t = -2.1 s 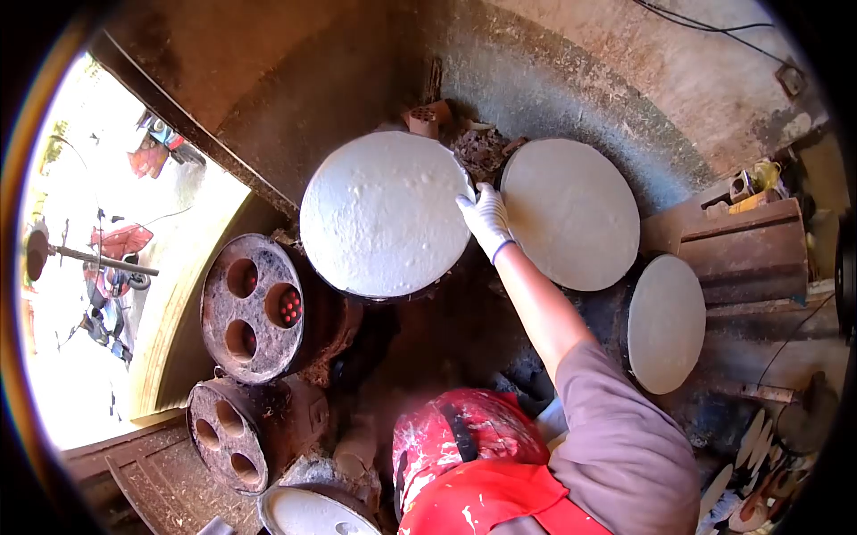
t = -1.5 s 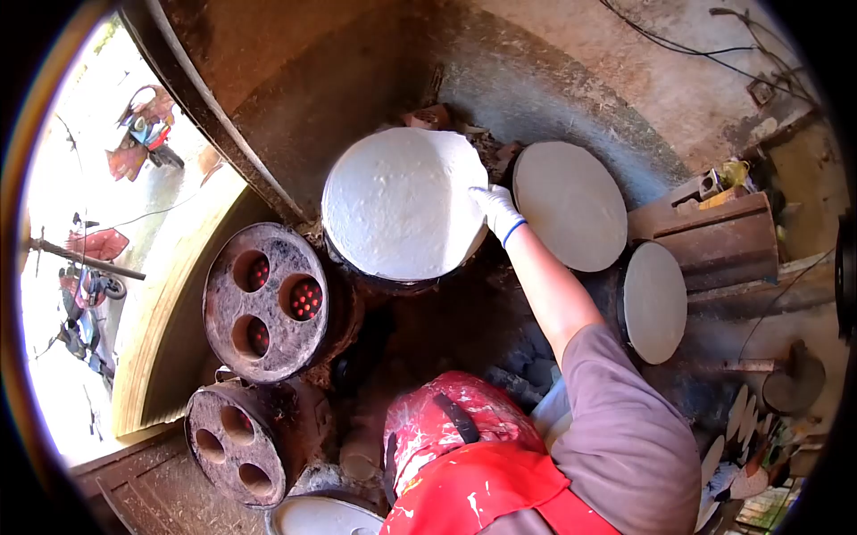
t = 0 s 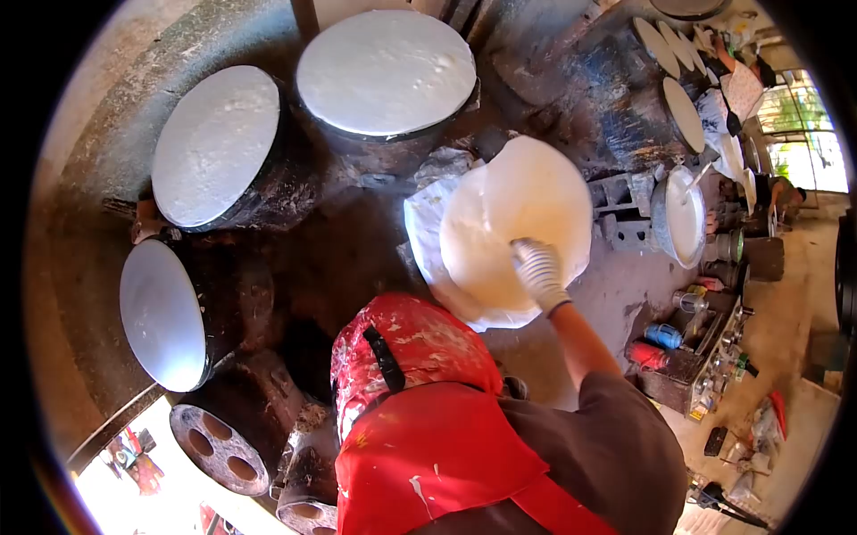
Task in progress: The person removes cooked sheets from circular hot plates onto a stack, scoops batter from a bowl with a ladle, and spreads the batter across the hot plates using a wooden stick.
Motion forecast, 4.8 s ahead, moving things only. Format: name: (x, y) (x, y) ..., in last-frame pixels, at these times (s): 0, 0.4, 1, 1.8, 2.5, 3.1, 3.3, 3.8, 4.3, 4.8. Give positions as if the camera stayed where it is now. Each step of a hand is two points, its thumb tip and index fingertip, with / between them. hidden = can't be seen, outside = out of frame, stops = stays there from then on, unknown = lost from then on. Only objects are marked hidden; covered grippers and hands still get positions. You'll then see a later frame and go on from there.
round thin cooked sheet: (516, 225) (507, 233) (458, 244) stops
long-handled ladle: hidden hidden (468, 478) (441, 442) (465, 486) (439, 461) (435, 446) (449, 480) (467, 509) (453, 486)
flat wooden spreading stick: hidden hidden hidden hidden (355, 439) (392, 479) (410, 472) (409, 493) (405, 531) (413, 505)
right hand: (513, 259)/(513, 248) (476, 276)/(478, 267) (314, 356)/(301, 343) (364, 415)/(357, 410) (354, 424)/(362, 417) (382, 464)/(374, 466) (401, 463)/(397, 461) (392, 478)/(389, 483) (396, 487)/(392, 504) (400, 473)/(397, 488)

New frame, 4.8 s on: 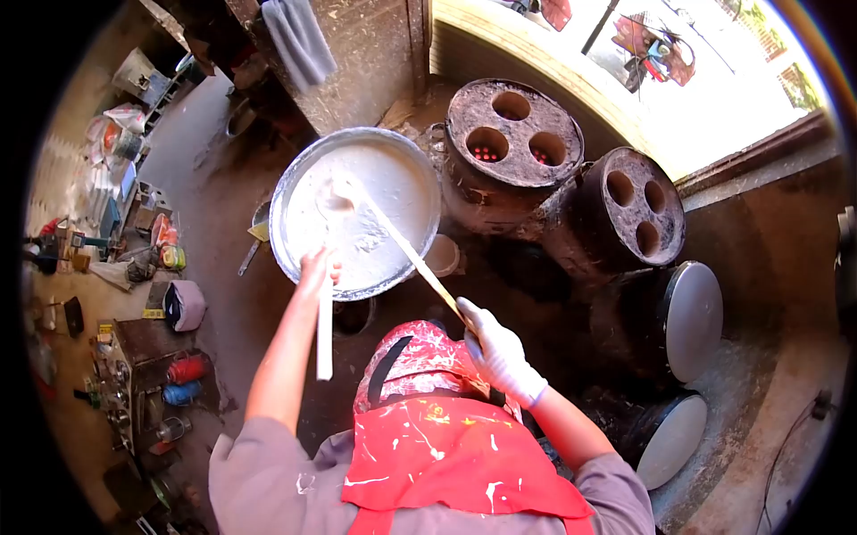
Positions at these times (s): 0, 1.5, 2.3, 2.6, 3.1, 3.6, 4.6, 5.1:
long-handled ladle: (328, 261) (717, 372) (712, 371) (731, 358) (739, 337) (732, 312) (711, 292) (699, 298)
flat wooden spreading stick: (412, 257) (710, 416) (690, 405) (689, 405) (699, 389) (723, 349) (718, 336) (720, 331)
left hand: (331, 241)/(334, 249) (727, 369)/(719, 371) (712, 376)/(715, 369) (720, 358)/(731, 359) (730, 338)/(739, 340) (726, 316)/(735, 315) (714, 299)/(718, 285) (709, 303)/(707, 287)
right hand: (469, 333)/(464, 303) (670, 467)/(684, 461) (660, 426)/(666, 428) (654, 422)/(655, 427) (674, 389)/(678, 396) (704, 348)/(703, 353) (698, 343)/(698, 345) (699, 357)/(700, 355)

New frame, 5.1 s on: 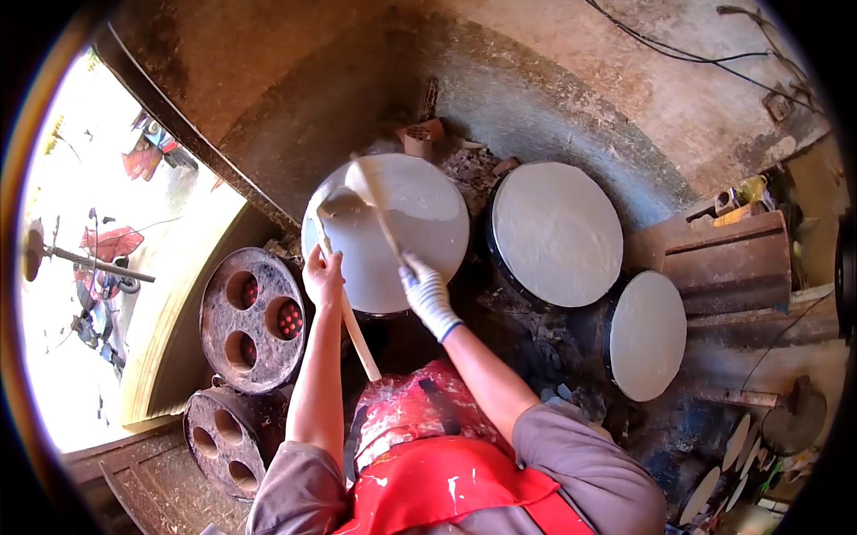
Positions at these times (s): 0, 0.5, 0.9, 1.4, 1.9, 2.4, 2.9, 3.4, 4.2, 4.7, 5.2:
long-handled ladle: (332, 272) (337, 281) (333, 300) (331, 322) (331, 343) (333, 370) (334, 391) (326, 388) (281, 401) (304, 427) (326, 410)
flat wooden spreading stick: (380, 217) (387, 222) (372, 229) (390, 232) (405, 206) (402, 222) (406, 228) (423, 236) (353, 327) (423, 348) (438, 315)
left hand: (338, 254)/(322, 243) (340, 264)/(325, 255) (329, 276)/(328, 274) (323, 298)/(324, 300) (323, 321)/(324, 321) (330, 354)/(330, 352) (330, 379)/(330, 372) (325, 376)/(325, 368) (274, 404)/(283, 370) (298, 425)/(306, 404) (322, 406)/(328, 385)
right hand: (406, 269)/(408, 256) (424, 261)/(421, 249) (423, 260)/(416, 250) (439, 249)/(429, 238) (446, 214)/(439, 207) (448, 220)/(440, 214) (453, 219)/(443, 214) (463, 241)/(453, 233) (362, 364)/(357, 363) (435, 376)/(425, 376) (469, 346)/(462, 359)

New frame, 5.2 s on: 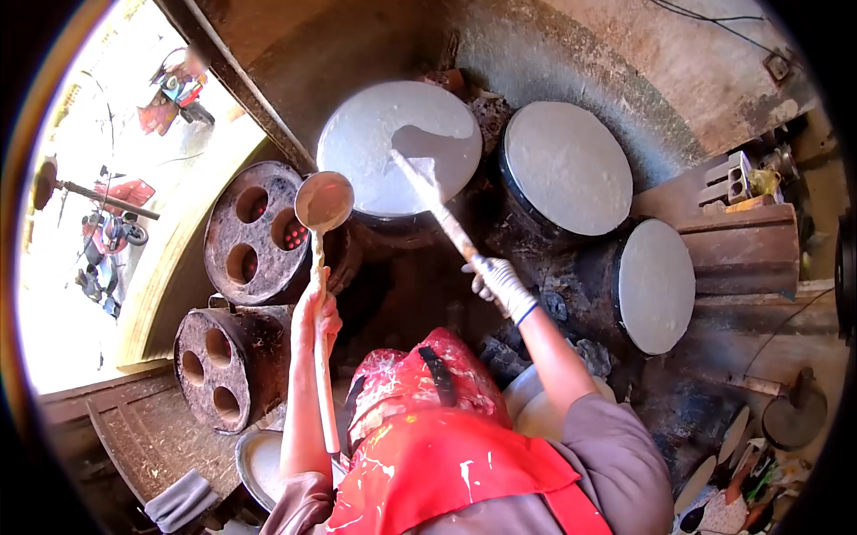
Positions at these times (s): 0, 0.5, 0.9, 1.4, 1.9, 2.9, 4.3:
long-handled ladle: (319, 297) (365, 278) (372, 275) (350, 273) (321, 293) (342, 281) (349, 211)
flat wooden spreading stick: (446, 221) (482, 175) (478, 169) (470, 201) (458, 110) (471, 146) (471, 197)
left hand: (314, 288)/(325, 273) (361, 268)/(369, 253) (369, 267)/(376, 251) (345, 263)/(356, 248) (314, 288)/(327, 270) (332, 278)/(349, 257) (356, 184)/(357, 193)
right hand: (476, 255)/(468, 272) (517, 204)/(511, 221) (516, 204)/(515, 222) (514, 238)/(510, 255) (484, 143)/(486, 164) (481, 196)/(484, 176) (502, 236)/(495, 223)

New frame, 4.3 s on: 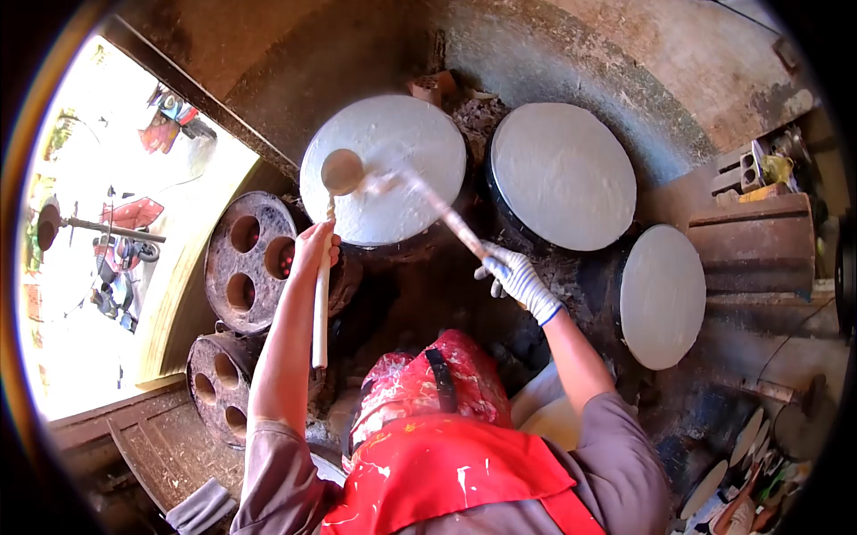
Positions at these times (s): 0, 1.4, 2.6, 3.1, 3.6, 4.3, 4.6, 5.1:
round thin cooked sheet: (562, 177) (564, 174) (629, 425) (569, 439) (565, 429) stops
long-handled ladle: (327, 247) (320, 243) (400, 356) (500, 435) (327, 442) (331, 443) (300, 485) (285, 519)
flat wooden spreading stick: (453, 221) (551, 110) (574, 438) (540, 421) (453, 365) (302, 451) (288, 469) (261, 518)
left hand: (330, 219)/(334, 228) (306, 241)/(332, 221) (394, 345)/(427, 338) (505, 426)/(527, 415) (321, 436)/(334, 425) (317, 437)/(323, 437) (290, 481)/(293, 473) (269, 516)/(271, 505)
right hand: (487, 262)/(480, 247) (578, 154)/(581, 155) (643, 503)/(656, 495) (541, 471)/(549, 462) (456, 415)/(457, 409) (319, 454)/(321, 449) (327, 475)/(312, 464) (320, 511)/(292, 509)

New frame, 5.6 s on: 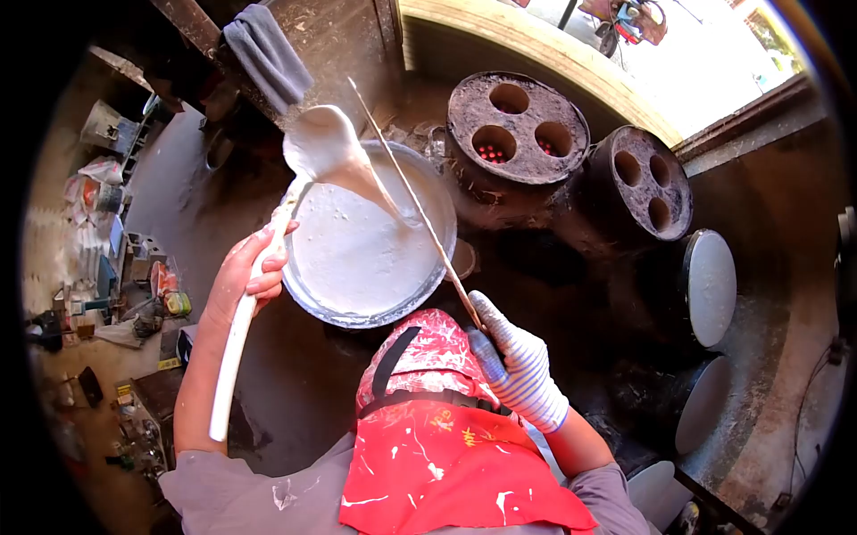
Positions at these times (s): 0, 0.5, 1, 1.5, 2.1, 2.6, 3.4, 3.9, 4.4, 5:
long-handled ladle: (265, 254) (378, 274) (326, 256) (309, 238) (351, 280) (645, 380) (696, 441) (714, 425) (706, 414) (721, 391)
flat wooden spreading stick: (422, 214) (396, 263) (394, 247) (386, 205) (492, 213) (681, 441) (676, 464) (685, 456) (705, 442) (713, 429)
left hand: (272, 228)/(298, 229) (376, 255)/(379, 262) (331, 225)/(345, 232) (310, 204)/(331, 207) (354, 264)/(362, 263) (651, 389)/(650, 382) (701, 452)/(699, 447) (715, 436)/(719, 435) (709, 421)/(712, 421) (723, 398)/(725, 396)
right hand: (477, 340)/(478, 300) (412, 292)/(418, 290) (431, 312)/(429, 285) (455, 339)/(461, 296) (507, 340)/(520, 306) (626, 482)/(642, 481) (650, 468)/(658, 474) (671, 444)/(671, 454) (699, 428)/(695, 433) (702, 421)/(699, 425)

